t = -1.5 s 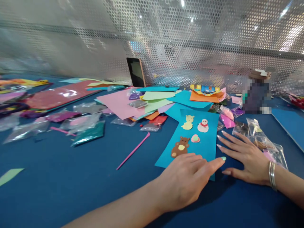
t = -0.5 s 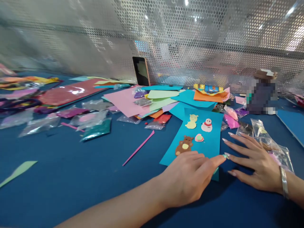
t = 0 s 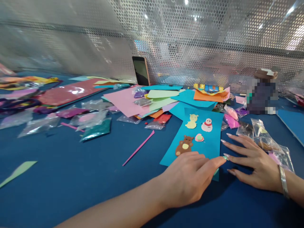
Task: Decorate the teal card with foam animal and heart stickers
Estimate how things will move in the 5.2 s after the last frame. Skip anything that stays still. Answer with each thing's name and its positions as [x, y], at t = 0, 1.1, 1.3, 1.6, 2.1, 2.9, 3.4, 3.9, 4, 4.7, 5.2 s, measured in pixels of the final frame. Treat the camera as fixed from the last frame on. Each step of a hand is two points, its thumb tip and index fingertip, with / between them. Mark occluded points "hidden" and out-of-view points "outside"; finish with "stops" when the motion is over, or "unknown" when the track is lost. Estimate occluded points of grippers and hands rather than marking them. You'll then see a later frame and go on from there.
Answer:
small yellow clay piece: hidden hidden [228, 156] [228, 156] [225, 158] [218, 163] [198, 137] stops
left hand: [213, 170]/[222, 161] [212, 171]/[224, 165] [212, 171]/[223, 167] [211, 169]/[222, 165] [209, 168]/[223, 167] [216, 165]/[217, 159] [197, 138]/[198, 136] [199, 138]/[200, 137] stops
right hand: [231, 167]/[223, 159] [232, 150]/[224, 150] [231, 155]/[224, 152] [232, 154]/[224, 154] [232, 152]/[225, 152] [216, 169]/[211, 171] [212, 189]/[202, 164] [213, 206]/[200, 168] stops

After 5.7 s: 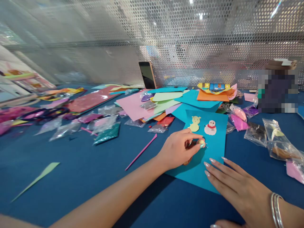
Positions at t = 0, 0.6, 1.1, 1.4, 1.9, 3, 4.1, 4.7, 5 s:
pink layered heart sticker: [203, 143] [203, 143] [201, 143] [202, 142] [224, 173] [205, 152] stops
small yellow clay piece: [201, 142] [202, 142] [200, 143] [201, 141] [221, 175] [206, 150] [206, 151] stops
left hand: [201, 142]/[204, 140] [201, 143]/[203, 142] [201, 145]/[202, 139] [200, 144]/[203, 140] [221, 180]/[225, 173] [201, 158]/[208, 146] [207, 155]/[207, 149] [206, 156]/[207, 149] [207, 156]/[207, 151]
right hand: [214, 224]/[201, 179] [215, 224]/[202, 179] [218, 224]/[203, 177] [219, 216]/[205, 175] [231, 165]/[215, 167] [233, 162]/[220, 162] [227, 174]/[218, 175] [226, 177]/[218, 174] [226, 179]/[217, 173]

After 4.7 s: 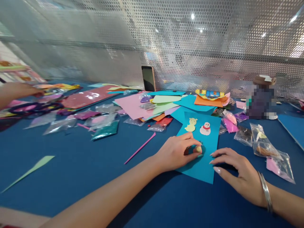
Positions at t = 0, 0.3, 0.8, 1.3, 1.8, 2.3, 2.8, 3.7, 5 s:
pink layered heart sticker: [199, 149] [198, 150] [199, 149] [198, 142] stops
small yellow clay piece: [199, 149] [198, 149] [198, 148] [198, 142] [197, 144] hidden hidden hidden hidden
left hand: [200, 153]/[201, 147] [200, 153]/[201, 149] [200, 149]/[195, 146] [196, 145]/[199, 142] [192, 141]/[201, 136] [203, 146]/[201, 146] [198, 143]/[205, 140] [199, 148]/[203, 147] [208, 163]/[198, 166]
right hand: [216, 168]/[209, 167] [216, 170]/[208, 166] [217, 171]/[208, 157] [216, 173]/[209, 158] [217, 172]/[208, 159] [218, 173]/[209, 162] [218, 174]/[209, 170] [219, 172]/[211, 174] [219, 169]/[211, 168]

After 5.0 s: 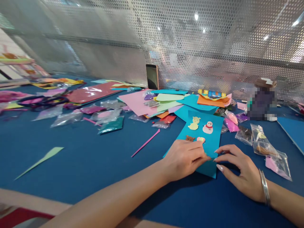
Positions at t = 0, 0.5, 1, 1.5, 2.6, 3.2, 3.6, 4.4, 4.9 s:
left hand: [211, 158]/[202, 161] [208, 153]/[199, 161] [212, 159]/[210, 157] [214, 165]/[209, 163] [210, 156]/[210, 155] [208, 155]/[209, 157] [206, 155]/[210, 156] [213, 160]/[203, 162] [212, 160]/[204, 161]
right hand: [221, 165]/[214, 164] [221, 166]/[214, 166] [221, 166]/[214, 166] [221, 173]/[211, 158] [220, 176]/[211, 152] [220, 175]/[211, 155] stops

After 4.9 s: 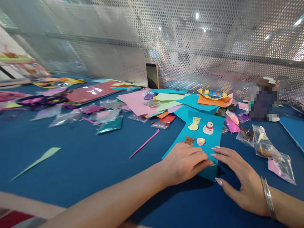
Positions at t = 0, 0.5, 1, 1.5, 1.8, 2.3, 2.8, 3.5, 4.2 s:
left hand: [213, 162]/[204, 163] [209, 158]/[211, 155] [211, 160]/[197, 167] [211, 161]/[207, 163] [209, 158]/[211, 158] [211, 162]/[197, 170] [210, 162]/[204, 166] [214, 168]/[201, 168] [209, 163]/[205, 167]

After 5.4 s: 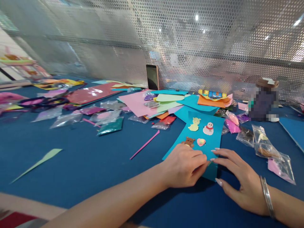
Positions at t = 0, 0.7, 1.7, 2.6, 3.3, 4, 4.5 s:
left hand: [207, 160]/[199, 169] [209, 160]/[207, 163] [210, 159]/[199, 166] [216, 172]/[201, 167] [217, 171]/[201, 165] [212, 160]/[203, 163] [240, 196]/[242, 195]
right hand: [221, 179]/[212, 163] [221, 179]/[211, 164] [221, 180]/[211, 163] [221, 181]/[210, 165] [221, 181]/[211, 165] [221, 180]/[211, 165] [245, 138]/[243, 142]

